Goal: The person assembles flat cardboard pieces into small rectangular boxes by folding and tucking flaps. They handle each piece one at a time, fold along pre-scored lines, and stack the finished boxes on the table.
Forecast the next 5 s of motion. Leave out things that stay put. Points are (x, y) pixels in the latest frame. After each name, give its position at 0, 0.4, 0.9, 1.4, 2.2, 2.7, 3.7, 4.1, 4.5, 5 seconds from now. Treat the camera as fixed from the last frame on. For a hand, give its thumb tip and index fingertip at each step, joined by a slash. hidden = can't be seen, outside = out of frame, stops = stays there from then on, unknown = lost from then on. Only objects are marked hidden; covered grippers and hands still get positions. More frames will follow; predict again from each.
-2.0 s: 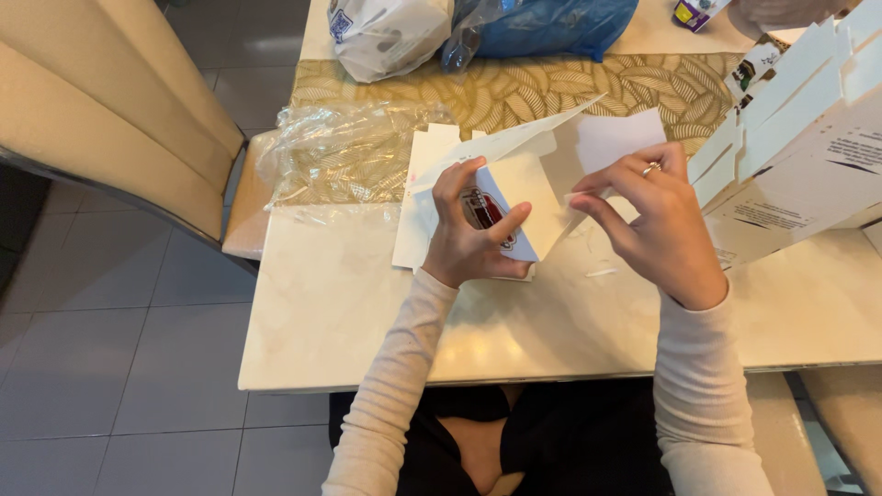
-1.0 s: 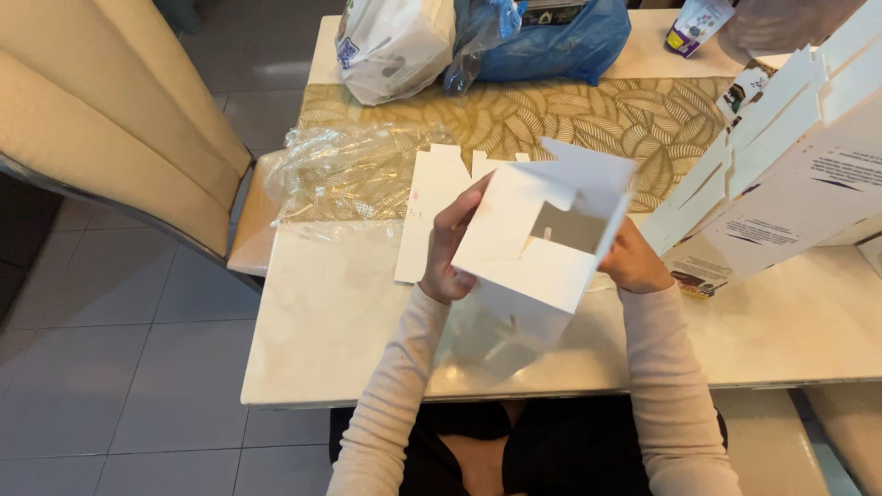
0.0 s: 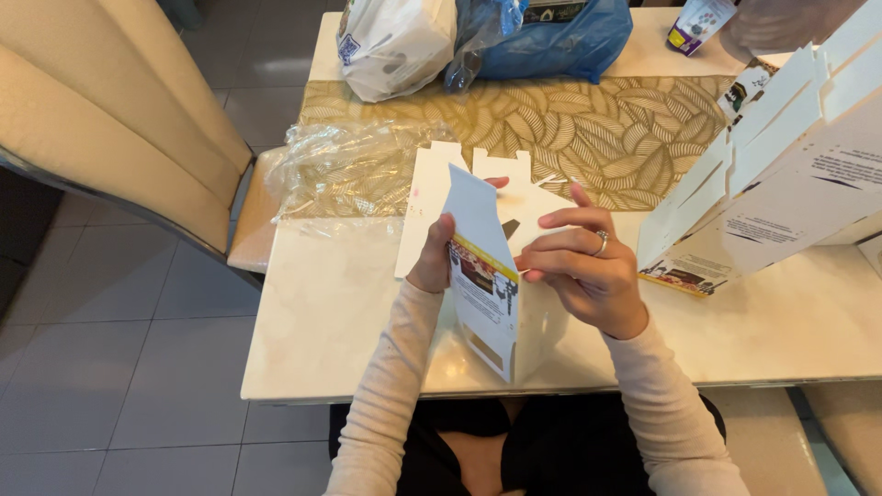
white printed cardboard box: (503, 273) (511, 284) (535, 250) (532, 247) (530, 243) (525, 226) (528, 217) (526, 204) stops
left hand: (438, 216)/(489, 182) (434, 229)/(496, 184) (524, 313)/(490, 214) (524, 307)/(479, 209) (531, 301)/(481, 208) (518, 284)/(453, 187) (525, 257)/(495, 174) (524, 255)/(501, 181) (513, 257)/(497, 192) (508, 255)/(493, 191)
right hand: (523, 269)/(523, 261) (555, 250)/(555, 243) (573, 235)/(575, 224) (562, 242)/(561, 233) (531, 241)/(552, 201) (586, 233)/(583, 191) (538, 242)/(527, 233) (540, 238)/(537, 236) (555, 234)/(567, 233) (566, 227)/(583, 227)

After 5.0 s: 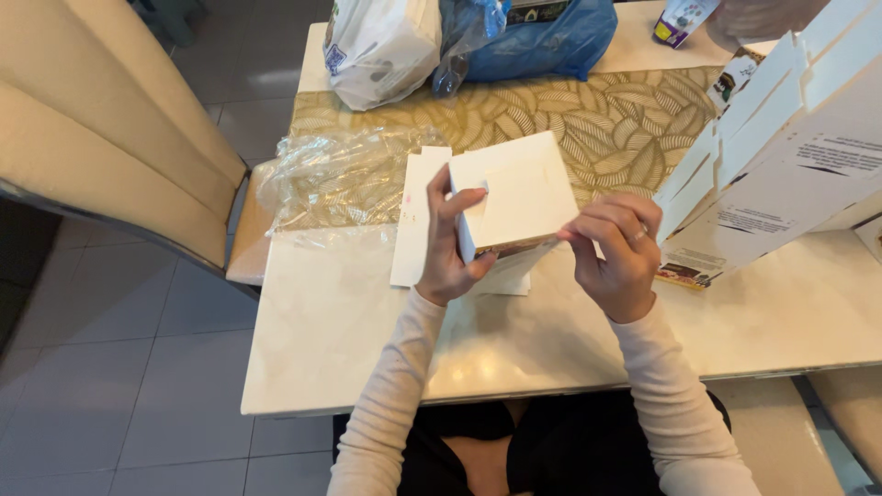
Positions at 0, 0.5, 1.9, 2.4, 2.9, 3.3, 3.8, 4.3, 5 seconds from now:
white printed cardboard box: (513, 207) (520, 172) (500, 156) (506, 160) (517, 145) (511, 121) (492, 109) (486, 105) (482, 103)
left hand: (497, 254)/(478, 190) (486, 235)/(517, 166) (487, 219)/(516, 146) (499, 227)/(532, 153) (494, 218)/(490, 102) (499, 203)/(476, 98) (502, 192)/(470, 96) (502, 200)/(499, 123) (498, 196)/(505, 122)
right hand: (552, 223)/(569, 222) (554, 152)/(547, 126) (540, 137)/(541, 126) (548, 148)/(556, 135) (642, 121)/(645, 112) (560, 130)/(564, 132) (564, 132)/(565, 145) (547, 137)/(564, 128) (542, 127)/(557, 124)

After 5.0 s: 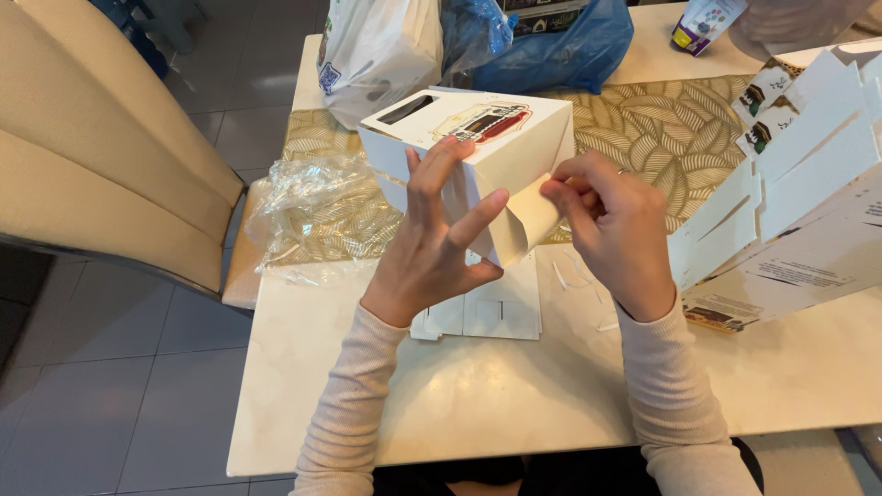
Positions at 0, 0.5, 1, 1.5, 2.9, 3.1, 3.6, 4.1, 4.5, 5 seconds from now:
white printed cardboard box: (477, 160) (468, 157) (465, 150) (476, 149) (660, 152) (722, 160) outside outside outside outside
left hand: (497, 256)/(500, 194) (498, 248)/(495, 189) (500, 243)/(517, 208) (509, 257)/(503, 210) (528, 279)/(575, 206) (602, 299)/(606, 215) (750, 182)/(731, 46) outside outside outside
right hand: (545, 184)/(562, 181) (513, 228)/(552, 183) (518, 223)/(552, 188) (524, 214)/(571, 156) (817, 351)/(758, 201) (744, 313)/(772, 203) outside unknown

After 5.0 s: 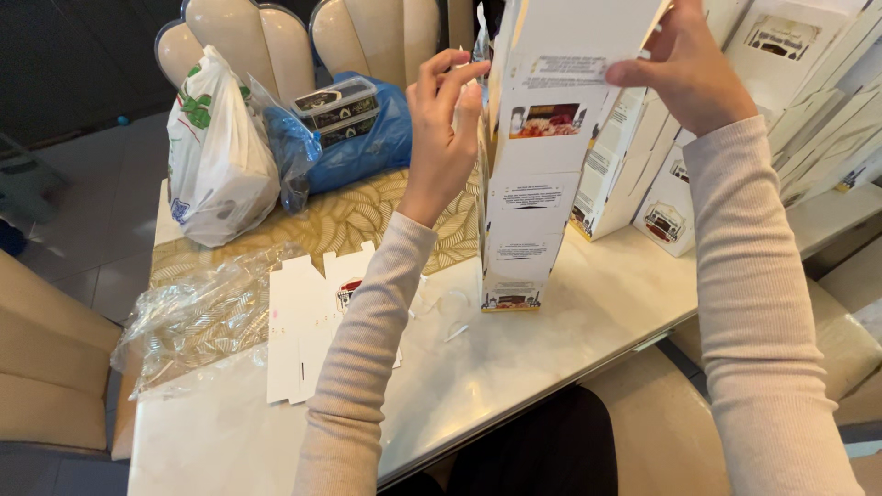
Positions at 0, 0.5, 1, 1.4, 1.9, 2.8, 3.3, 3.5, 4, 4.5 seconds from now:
white printed cardboard box: (568, 62) (548, 92) (550, 94) (547, 93) (554, 95) (537, 167) stops
left hand: (474, 94)/(483, 72) (489, 90)/(489, 55) (494, 91)/(485, 64) (494, 102)/(473, 50) (491, 111)/(476, 58) (471, 195)/(444, 149) (450, 253)/(436, 219) (419, 296)/(403, 276) (303, 330)/(275, 321) (357, 341)/(351, 313)
right hand: (611, 76)/outside (611, 63)/(599, 33) (612, 59)/(608, 35) (617, 55)/(592, 40) (602, 85)/(619, 16) (534, 231)/(604, 159) (529, 253)/(578, 216) (449, 300)/(450, 290) (363, 318)/(378, 293) (371, 290)/(378, 279)

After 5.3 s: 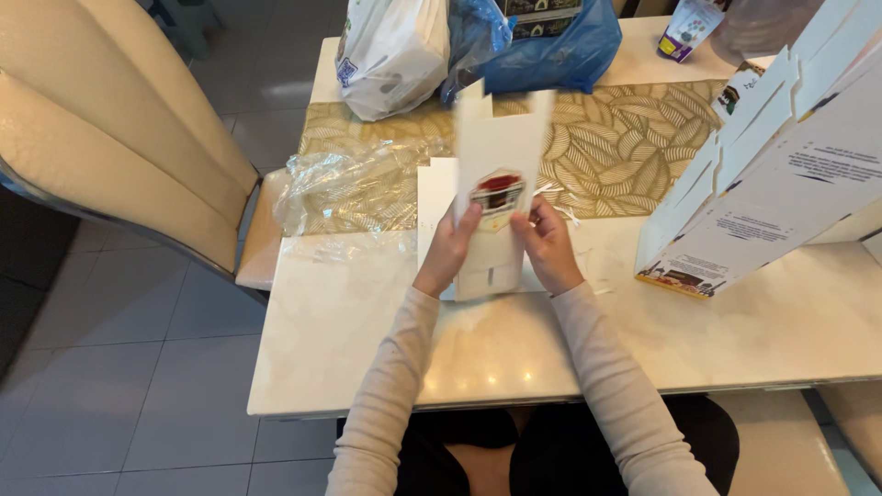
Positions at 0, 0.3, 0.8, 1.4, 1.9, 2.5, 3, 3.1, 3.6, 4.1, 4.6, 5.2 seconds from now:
white printed cardboard box with pink smudge: (496, 197) (506, 221) (498, 243) (508, 218) (501, 167) (497, 132) (548, 108) (549, 114) (557, 106) (522, 76) (506, 87) (488, 85)
left hand: (473, 209)/(483, 195) (482, 217)/(493, 212) (459, 200)/(460, 210) (486, 221)/(441, 147) (466, 153)/(494, 134) (500, 189)/(473, 79) (502, 204)/(445, 72) (496, 209)/(466, 79) (546, 207)/(476, 72) (540, 163)/(425, 64) (541, 167)/(486, 82) (550, 159)/(541, 120)
right hand: (518, 212)/(514, 205) (530, 209)/(537, 195) (533, 207)/(522, 222) (525, 198)/(535, 173) (500, 145)/(522, 86) (514, 188)/(522, 148) (560, 140)/(586, 115) (563, 141)/(588, 119) (546, 170)/(589, 106) (597, 105)/(625, 83) (560, 124)/(565, 127) (559, 111)/(568, 94)

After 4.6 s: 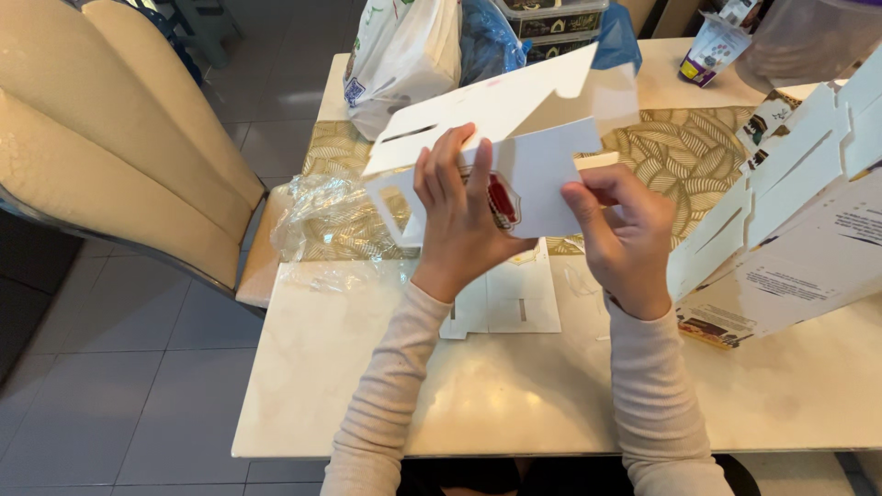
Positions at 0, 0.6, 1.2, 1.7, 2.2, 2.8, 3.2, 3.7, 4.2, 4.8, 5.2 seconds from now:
white printed cardboard box with pink smudge: (503, 158) (484, 153) (484, 160) (524, 173) (499, 166) (551, 173) (549, 175) (535, 165) (553, 165) (551, 178) (543, 180)
left hand: (545, 225)/(483, 146) (555, 215)/(545, 183) (557, 208)/(525, 158) (566, 254)/(553, 176) (546, 242)/(549, 174) (556, 268)/(578, 217) (544, 269)/(563, 215) (524, 242)/(507, 173) (548, 242)/(510, 166) (540, 229)/(507, 165) (536, 223)/(501, 163)
right hand: (566, 187)/(571, 189) (565, 171)/(575, 153) (539, 189)/(544, 190) (561, 174)/(571, 193) (533, 224)/(548, 199) (564, 238)/(561, 202) (576, 210)/(572, 185) (597, 256)/(602, 209) (562, 195)/(564, 180) (541, 207)/(561, 206) (559, 200)/(570, 203)

